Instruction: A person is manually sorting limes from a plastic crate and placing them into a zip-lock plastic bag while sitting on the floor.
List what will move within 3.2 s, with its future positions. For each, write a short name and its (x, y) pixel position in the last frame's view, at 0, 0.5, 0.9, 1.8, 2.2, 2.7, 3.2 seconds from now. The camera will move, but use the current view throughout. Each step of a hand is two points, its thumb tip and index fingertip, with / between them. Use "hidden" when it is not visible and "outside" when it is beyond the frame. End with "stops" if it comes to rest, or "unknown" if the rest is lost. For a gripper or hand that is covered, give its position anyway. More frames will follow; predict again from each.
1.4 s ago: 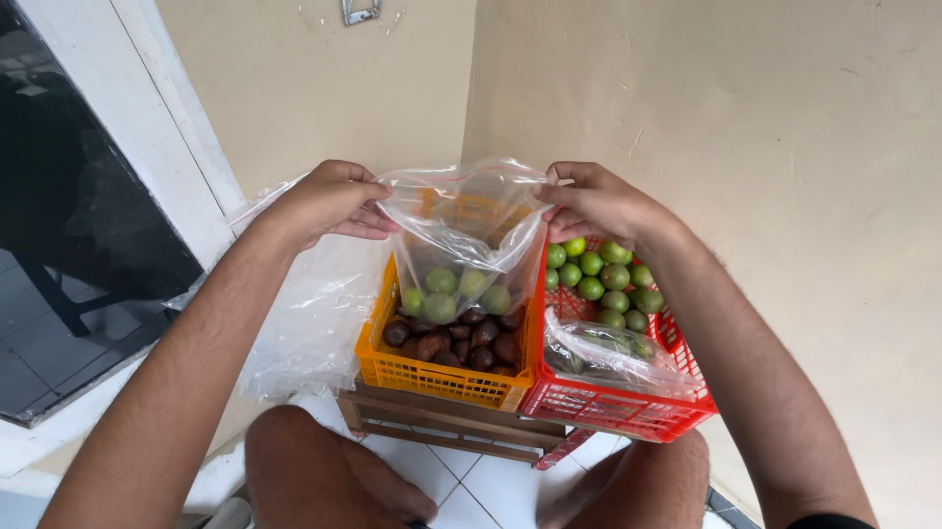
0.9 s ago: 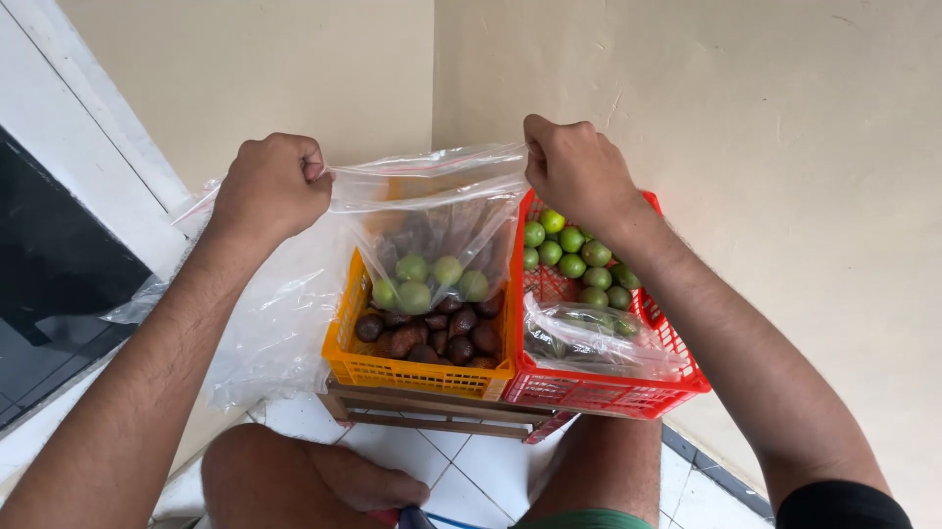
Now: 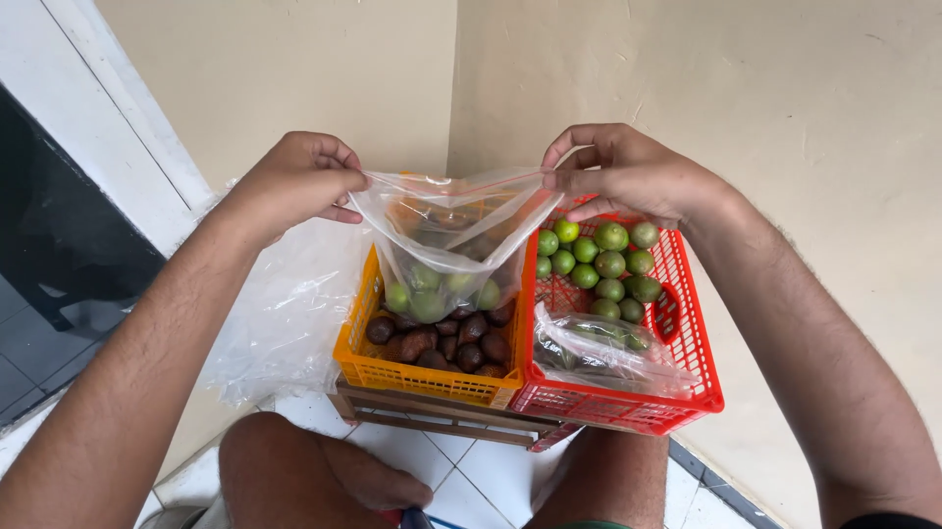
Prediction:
clear zip-lock bag of limes: (447, 245) (449, 237) (449, 239) (429, 197) (444, 226) (445, 220) (438, 214)
left hand: (361, 184)/(364, 180) (331, 171)/(341, 155) (331, 176)/(341, 170) (312, 153)/(336, 152) (319, 187)/(308, 203) (316, 195)/(316, 194) (299, 179)/(297, 179)
right hand: (550, 185)/(542, 172) (582, 173)/(565, 156) (593, 172)/(569, 158) (571, 164)/(561, 153) (602, 183)/(593, 183) (588, 184)/(595, 177) (586, 175)/(599, 167)

